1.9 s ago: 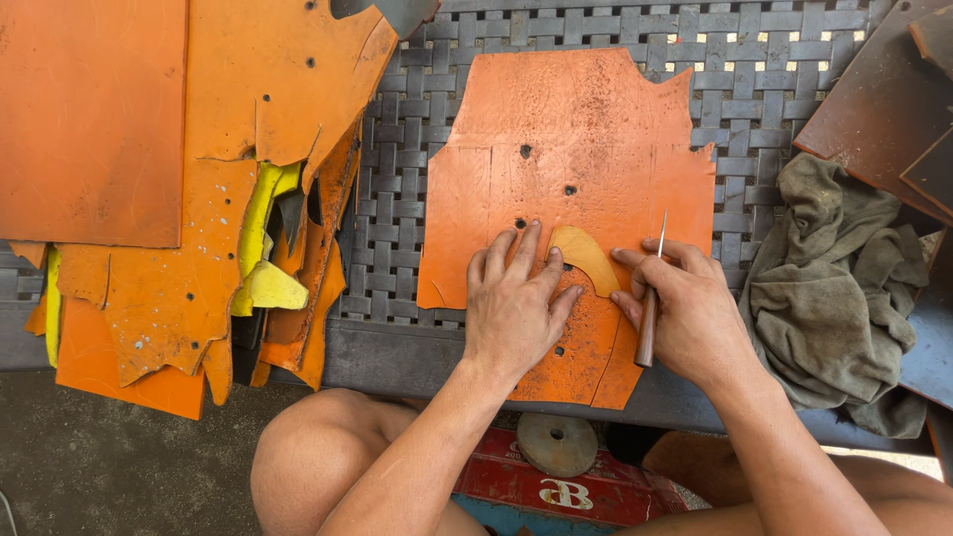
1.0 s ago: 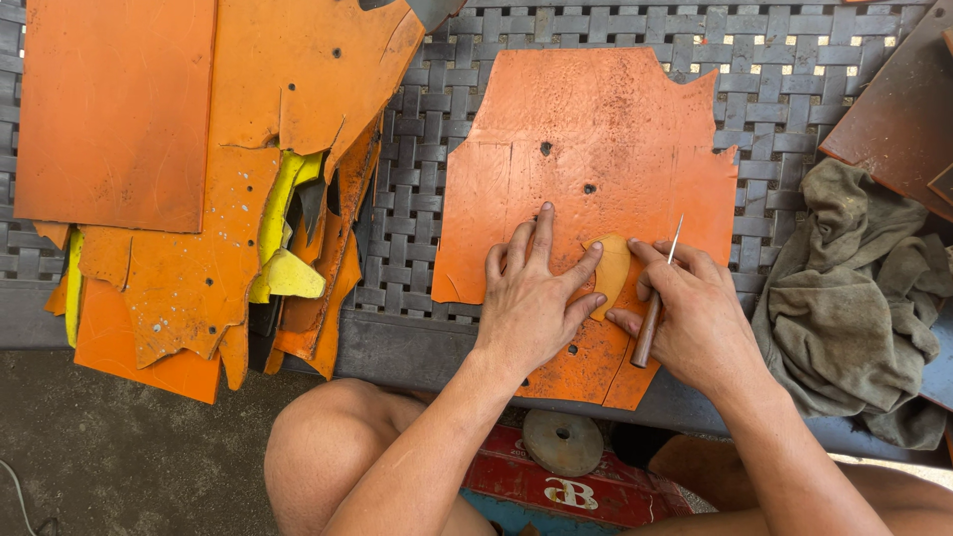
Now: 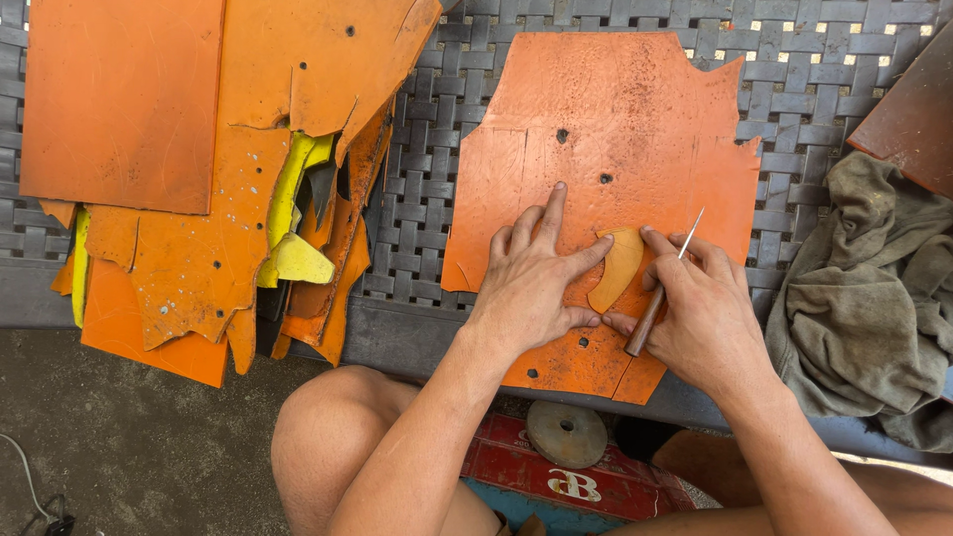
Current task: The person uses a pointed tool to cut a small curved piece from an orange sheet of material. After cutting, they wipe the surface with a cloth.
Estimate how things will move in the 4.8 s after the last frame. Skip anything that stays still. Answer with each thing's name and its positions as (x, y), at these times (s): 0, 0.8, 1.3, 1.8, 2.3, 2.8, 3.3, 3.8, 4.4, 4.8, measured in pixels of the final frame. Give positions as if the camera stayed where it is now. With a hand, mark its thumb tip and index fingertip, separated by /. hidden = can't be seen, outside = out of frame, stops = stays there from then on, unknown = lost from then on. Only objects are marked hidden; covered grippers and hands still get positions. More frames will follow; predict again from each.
wooden-handled awl: (660, 292) (657, 291) (655, 291) (656, 289) (657, 290) (787, 196) (667, 152) (742, 158) (722, 239) (664, 380)
left hand: (596, 328)/(612, 244) (595, 317)/(611, 247) (595, 303)/(609, 243) (595, 301)/(609, 241) (583, 288)/(615, 245) (594, 288)/(606, 258) (598, 291)/(610, 257) (595, 290)/(613, 253) (592, 286)/(616, 256) (601, 286)/(603, 271)
right hand: (609, 328)/(651, 280) (607, 326)/(648, 242) (604, 326)/(646, 239) (606, 324)/(648, 235) (606, 322)/(650, 228) (721, 172)/(701, 204) (620, 154)/(625, 193) (685, 150)/(687, 189) (686, 203)/(671, 228) (640, 330)/(626, 341)

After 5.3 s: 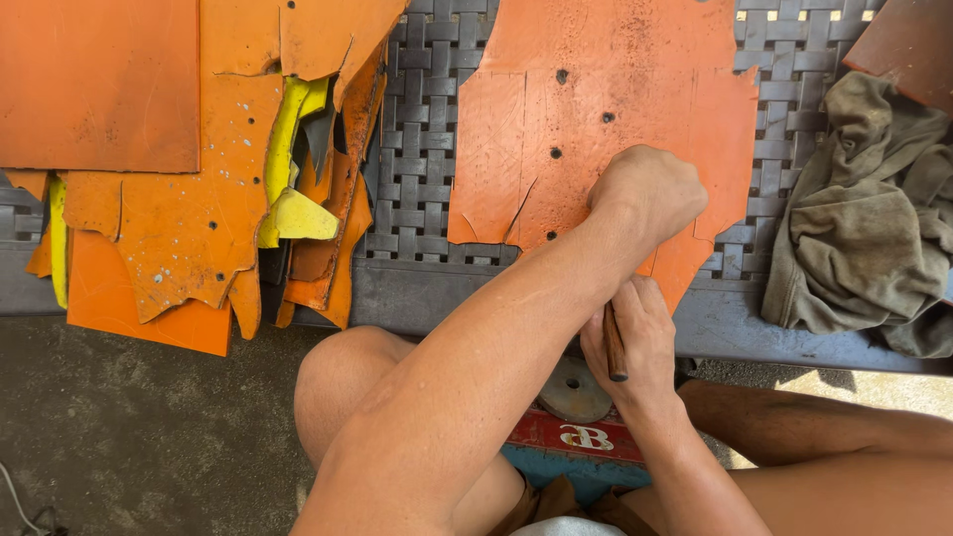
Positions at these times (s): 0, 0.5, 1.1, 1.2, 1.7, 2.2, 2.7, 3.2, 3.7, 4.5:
wooden-handled awl: (612, 328) (652, 332) (682, 251) (682, 253) (681, 254) (674, 250) (724, 253) (682, 77) (690, 156) (693, 155)
small curved tan template: hidden hidden (631, 199) (631, 198) (632, 202) (629, 190) (637, 187) (637, 179) stops
left hand: (642, 212)/(643, 211) (633, 203)/(628, 214) (623, 230)/(624, 197) (622, 231)/(624, 196) (626, 212)/(611, 207) (612, 232)/(605, 223) (608, 231)/(612, 203) (651, 237)/(637, 232) (621, 235)/(621, 193) (615, 234)/(619, 191)
right hand: (591, 296)/(599, 282) (636, 295)/(635, 278) (628, 249)/(669, 235) (629, 247)/(669, 235) (628, 248)/(665, 238) (624, 257)/(660, 240) (685, 210)/(696, 229) (626, 79)/(619, 123) (644, 165)/(646, 148) (644, 166)/(645, 148)

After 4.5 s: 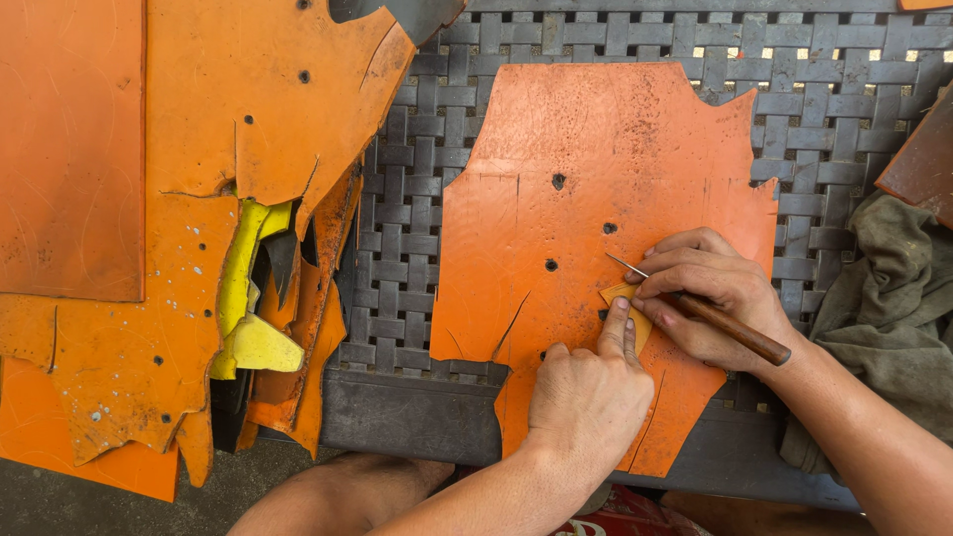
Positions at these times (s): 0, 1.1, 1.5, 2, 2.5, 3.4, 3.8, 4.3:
wooden-handled awl: (700, 310) (663, 228) (664, 225) (670, 226) (761, 250) (699, 440) outside (594, 517)
left hand: (610, 383)/(616, 329) (656, 398)/(647, 386) (654, 399)/(641, 385) (652, 395)/(635, 390) (658, 387)/(644, 383) (629, 352)/(617, 354) (647, 340)/(646, 344) (638, 363)/(645, 356)
right hand: (645, 308)/(646, 295) (611, 232)/(614, 272) (607, 231)/(614, 273) (615, 235)/(633, 274) (693, 230)/(679, 261) (670, 380)/(675, 416) (623, 480)/(615, 455) (568, 476)/(589, 444)

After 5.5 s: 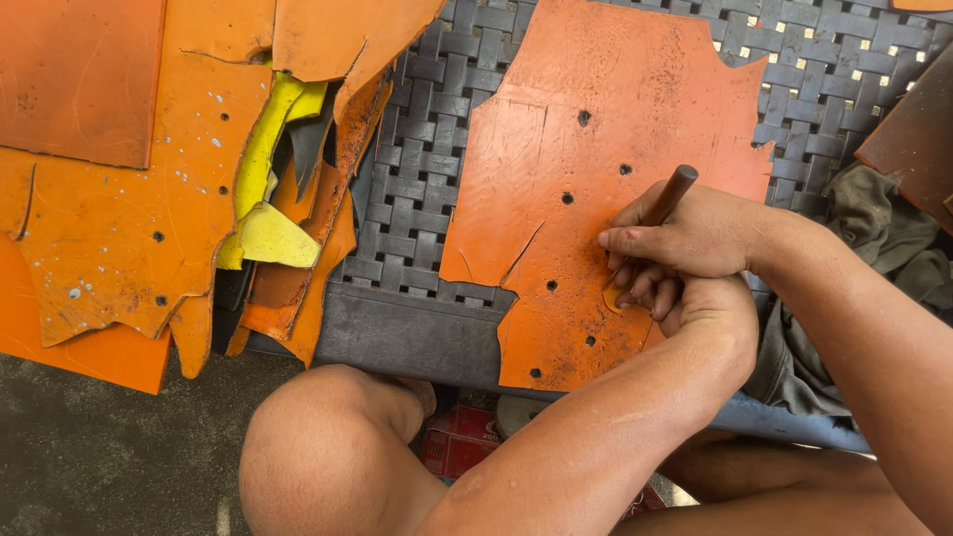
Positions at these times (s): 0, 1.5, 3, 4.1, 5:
wooden-handled awl: (655, 219) (641, 215) (719, 119) (688, 316) (778, 273)
small curved tan template: (614, 295) (614, 295) (614, 295) (586, 332) (684, 303)
left hand: (654, 268)/(648, 290) (668, 295)/(667, 293) (665, 277)/(656, 229) (507, 319)/(500, 305) (625, 304)/(611, 266)
right hand: (603, 235)/(623, 266) (590, 224)/(617, 221) (668, 140)/(667, 162) (667, 307)/(680, 240) (763, 259)/(773, 233)

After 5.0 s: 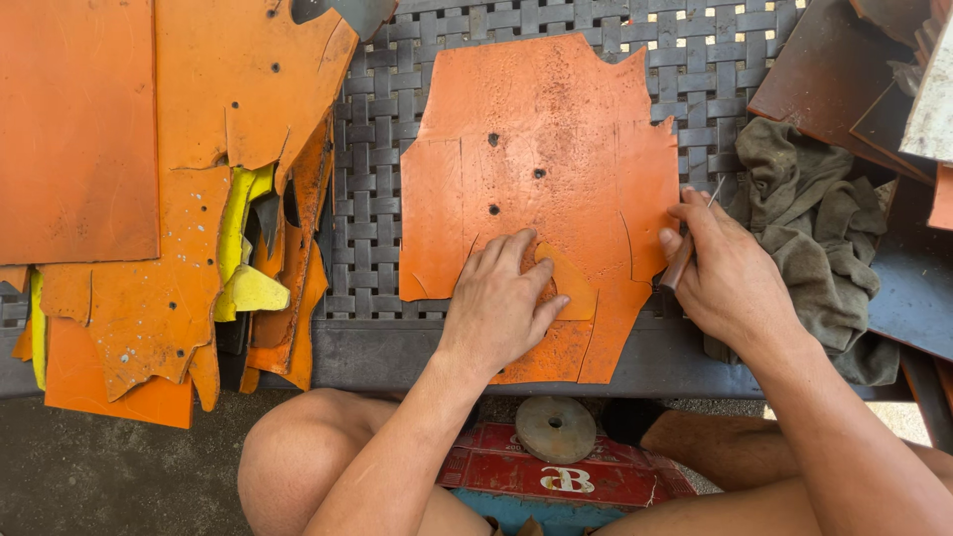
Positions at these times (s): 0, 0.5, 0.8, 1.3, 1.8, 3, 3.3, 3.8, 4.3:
wooden-handled awl: (688, 243) (655, 260) (653, 263) (650, 265) (649, 267) (722, 232) (707, 164) (678, 173) (667, 290)
small curved tan template: (567, 283) (610, 236) (612, 231) (610, 229) (607, 231) stops
left hand: (560, 299)/(544, 269) (602, 266)/(592, 218) (593, 261)/(591, 212) (588, 263)/(590, 213) (556, 248)/(596, 213) (598, 260)/(591, 206) (595, 258)/(588, 207) (577, 254)/(583, 208) (580, 241)/(579, 213)
right hand: (666, 233)/(677, 208) (614, 289)/(626, 239) (617, 282)/(620, 244) (617, 280)/(620, 244) (615, 281)/(621, 244) (684, 205)/(682, 215) (676, 145)/(653, 169) (644, 164)/(620, 179) (644, 265)/(634, 265)

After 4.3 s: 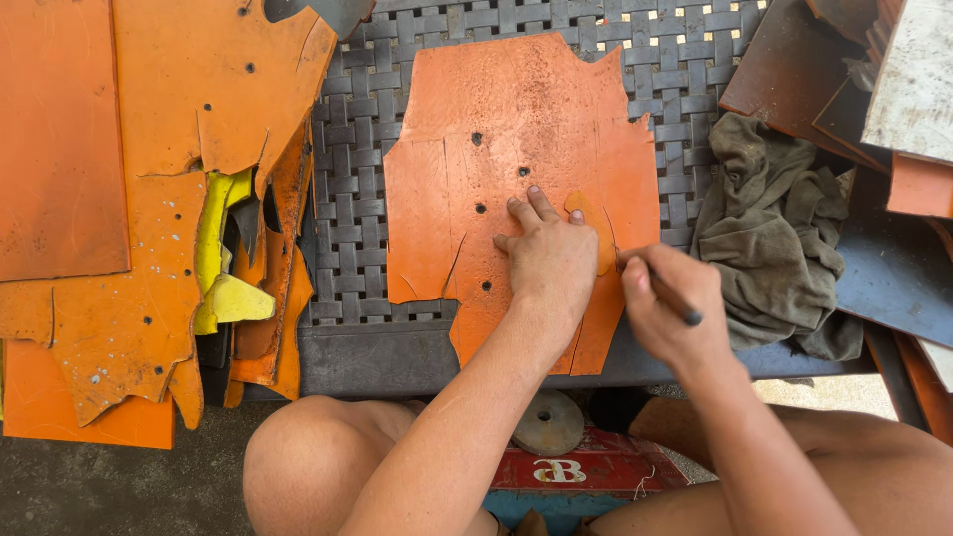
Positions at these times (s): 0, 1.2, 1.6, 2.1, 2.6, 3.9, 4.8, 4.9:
wooden-handled awl: (660, 287) (759, 312) (608, 176) (581, 193) (543, 212) (714, 154) (631, 339) (640, 311)
small curved tan template: (593, 226) (593, 226) (593, 226) (593, 226) (593, 226) (578, 222) (476, 277) (456, 287)
orange sheet with holes and jagged edges: (526, 197) (526, 197) (526, 197) (526, 197) (526, 197) (526, 197) (530, 189) (534, 169)
left hand: (572, 241)/(570, 214) (598, 259)/(600, 246) (612, 238)/(605, 223) (596, 239)/(591, 229) (602, 236)/(596, 232) (600, 265)/(583, 237) (458, 323)/(449, 294) (440, 310)/(437, 287)
right hand: (638, 263)/(627, 264) (725, 258)/(709, 259) (556, 191)/(581, 229) (543, 226)/(576, 247) (519, 213)/(557, 207) (657, 153)/(646, 155) (578, 384)/(631, 332) (589, 362)/(642, 313)

